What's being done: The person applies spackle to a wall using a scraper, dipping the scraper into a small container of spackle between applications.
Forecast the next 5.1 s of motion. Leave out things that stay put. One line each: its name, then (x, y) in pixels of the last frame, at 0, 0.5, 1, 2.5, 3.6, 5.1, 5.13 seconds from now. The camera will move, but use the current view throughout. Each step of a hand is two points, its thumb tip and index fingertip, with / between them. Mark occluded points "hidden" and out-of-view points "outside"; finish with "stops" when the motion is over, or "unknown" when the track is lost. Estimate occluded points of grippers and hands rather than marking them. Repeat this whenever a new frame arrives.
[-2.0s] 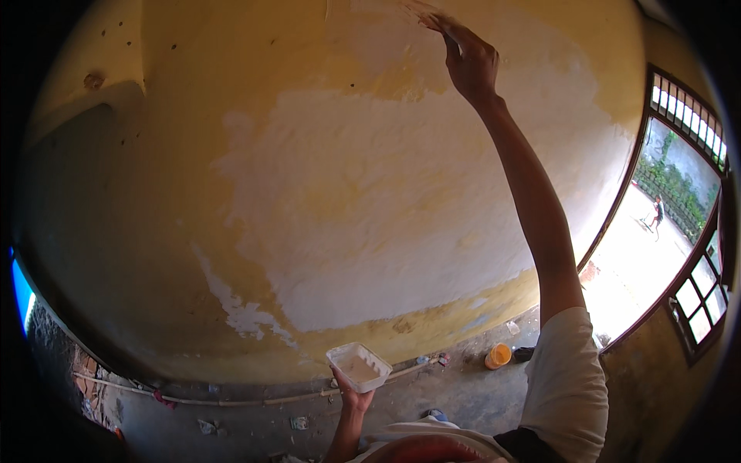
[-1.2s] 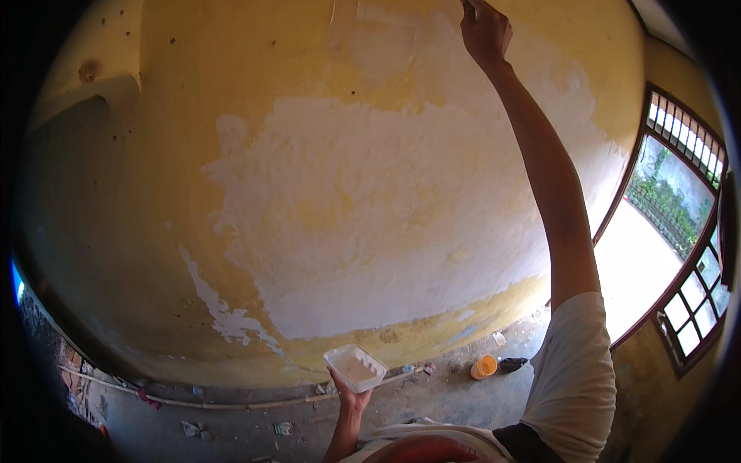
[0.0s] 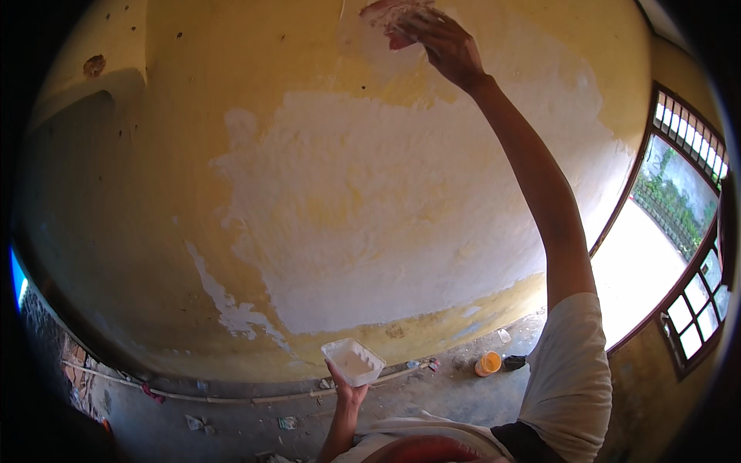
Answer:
clear plastic spackle container: (352, 361) (354, 361) (348, 378) (351, 360) (436, 334) (453, 341) (454, 340)
red plastic scraper: (396, 19) (399, 141) (373, 333) (364, 366) (448, 328) (468, 323) (468, 324)
left hand: (327, 360)/(349, 347) (327, 362)/(347, 346) (328, 388)/(334, 371) (329, 374)/(361, 356) (419, 328)/(433, 324) (435, 334)/(448, 325) (437, 333)/(449, 326)
right hand: (431, 34)/(406, 23) (419, 147)/(419, 149) (382, 327)/(377, 329) (384, 367)/(373, 363) (455, 324)/(458, 325) (474, 322)/(476, 321) (473, 323)/(475, 321)

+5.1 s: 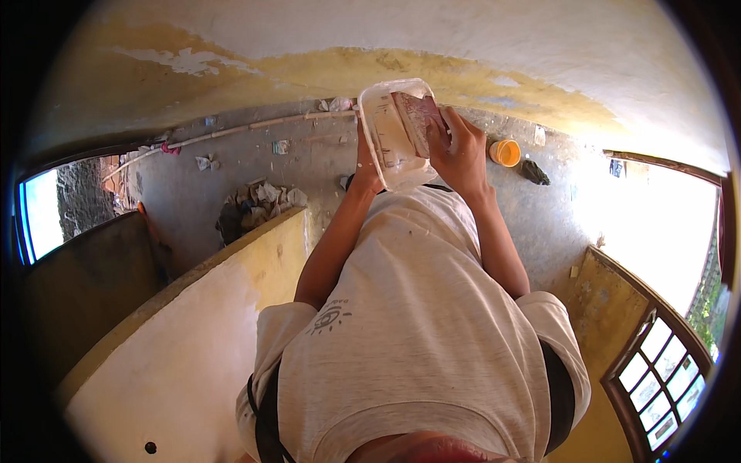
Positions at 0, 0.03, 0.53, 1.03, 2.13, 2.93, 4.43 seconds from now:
clear plastic spackle container: (394, 134) (396, 135) (395, 131) (391, 132) (395, 136) (376, 112) (262, 104)
red plastic scraper: (418, 120) (418, 122) (405, 136) (402, 129) (400, 138) (431, 99) hidden
left hand: (358, 112)/(404, 102) (360, 112)/(405, 102) (360, 117)/(402, 108) (352, 120)/(399, 106) (363, 121)/(406, 111) (354, 114)/(385, 89) (230, 104)/(257, 80)
right hand: (432, 125)/(438, 124) (432, 126)/(438, 125) (422, 138)/(429, 136) (414, 135)/(414, 125) (422, 138)/(420, 135) (455, 106)/(440, 94) unknown

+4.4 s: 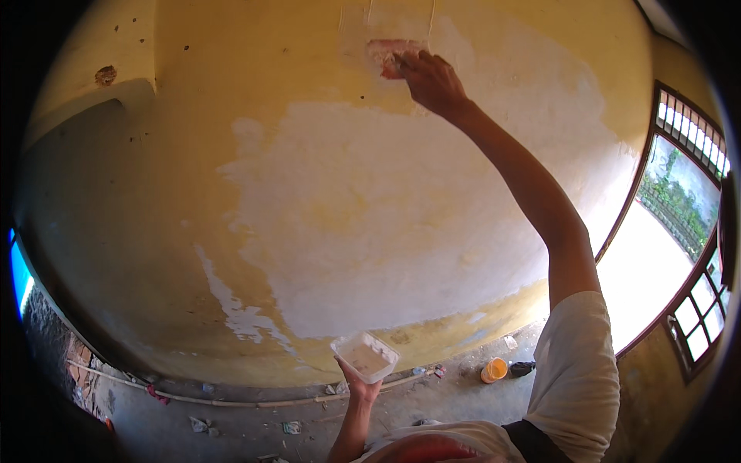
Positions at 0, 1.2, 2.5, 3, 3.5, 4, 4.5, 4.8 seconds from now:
clear plastic spackle container: (365, 357) (399, 354) (374, 361) (361, 366) (370, 369) (370, 360) (375, 356) (377, 357)
red plastic scraper: (393, 56) (446, 85) hidden (367, 164) (383, 169) (397, 173) (401, 120) (402, 85)
left hand: (336, 355)/(357, 339) (373, 351)/(394, 338) (348, 359)/(369, 346) (334, 361)/(356, 351) (343, 363)/(367, 351) (342, 357)/(365, 345) (348, 356)/(369, 341) (353, 353)/(372, 342)
right hand: (413, 75)/(398, 62) (467, 98)/(448, 82) outside (386, 185)/(368, 169) outside (414, 196)/(398, 175) outside (419, 111)/(405, 89)

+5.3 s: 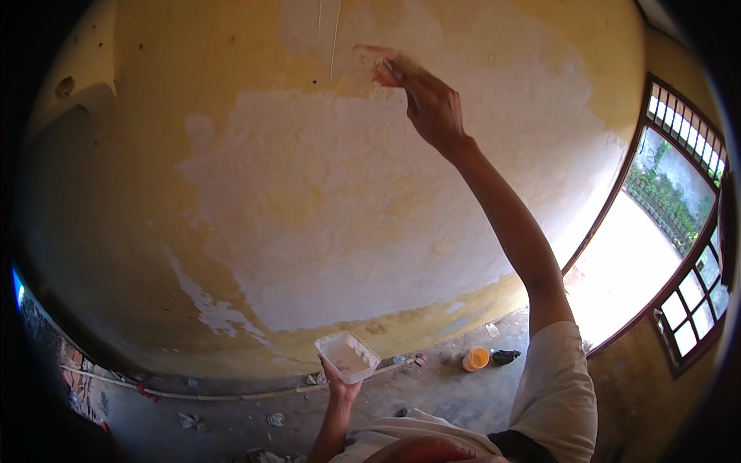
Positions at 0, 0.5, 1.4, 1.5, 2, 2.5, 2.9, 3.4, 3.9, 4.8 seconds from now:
clear plastic spackle container: (347, 357) (344, 360) (354, 350) (355, 352) (357, 348) (364, 347) (362, 348) (365, 347) (367, 356) (346, 377)
red plastic scraper: (384, 65) (368, 180) (384, 159) (386, 168) outside (408, 98) outside (408, 45) (402, 137) (366, 357)
left hand: (322, 352)/(342, 341) (316, 356)/(339, 343) (328, 345)/(350, 333) (328, 346)/(350, 334) (330, 345)/(351, 332) (335, 341)/(360, 328) (334, 344)/(354, 331) (340, 342)/(360, 331) (338, 348)/(362, 337) (312, 372)/(345, 360)
right hand: (412, 91)/(394, 67) (400, 185)/(377, 169) (407, 177)/(388, 162) (411, 181)/(393, 167) (424, 9)/outside (440, 104)/(419, 96) outside (437, 66)/(417, 46) (429, 148)/(413, 134) (378, 357)/(383, 358)

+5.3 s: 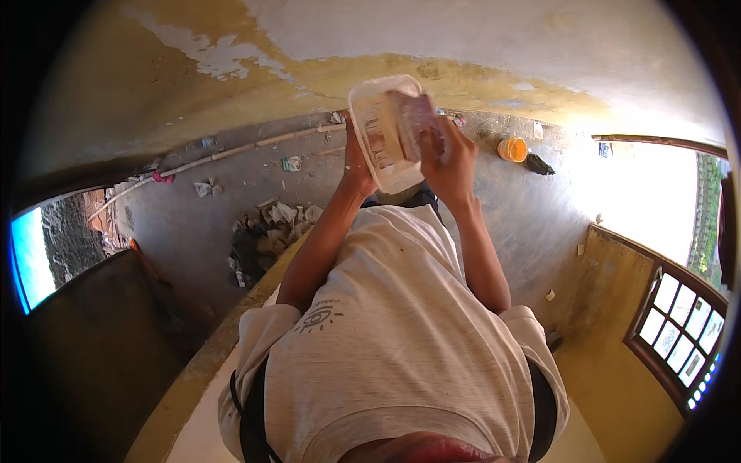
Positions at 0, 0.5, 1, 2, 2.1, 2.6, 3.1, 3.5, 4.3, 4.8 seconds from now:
clear plastic spackle container: (384, 134) (387, 131) (417, 124) (463, 115) (471, 115) (484, 108) (493, 88) (473, 78) (473, 66) (474, 61)
red plastic scraper: (415, 123) (420, 122) (439, 118) (494, 107) (504, 106) (536, 101) (555, 92) (599, 46) hidden hidden
left hand: (342, 115)/(391, 104) (342, 112)/(392, 101) (375, 106)/(419, 98) (434, 94)/(462, 91) (445, 95)/(465, 90) (457, 96)/(480, 83) (494, 89)/(489, 69) (451, 69)/(471, 62) (444, 54)/(472, 49) (443, 44)/(473, 44)
right hand: (427, 126)/(433, 131) (427, 133)/(433, 136) (452, 124)/(457, 131) (504, 117)/(505, 120) (513, 118)/(512, 120) (545, 112)/(545, 117) (567, 106)/(554, 92) (615, 68)/(609, 50) unknown

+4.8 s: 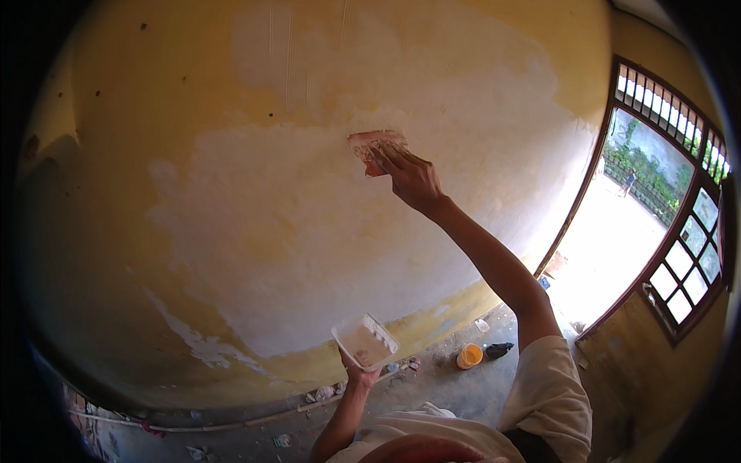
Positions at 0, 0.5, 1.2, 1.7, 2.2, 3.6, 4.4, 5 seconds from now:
clear plastic spackle container: (365, 340) (361, 344) (368, 346) (367, 348) (367, 348) (370, 350) (373, 352) (367, 374)
red plastic scraper: (376, 149) (379, 160) (382, 173) (391, 81) (412, 96) hidden (392, 278) (407, 334)
left hand: (340, 340)/(360, 328) (338, 347)/(355, 331) (345, 341)/(364, 330) (341, 347)/(361, 334) (344, 346)/(361, 335) (347, 353)/(361, 339) (344, 356)/(362, 341) (342, 380)/(355, 367)
right hand: (397, 167)/(374, 149) outside (404, 183)/(382, 166) (404, 110)/(389, 84) (440, 111)/(418, 95) (396, 10)/outside (402, 284)/(397, 279) (418, 328)/(417, 334)

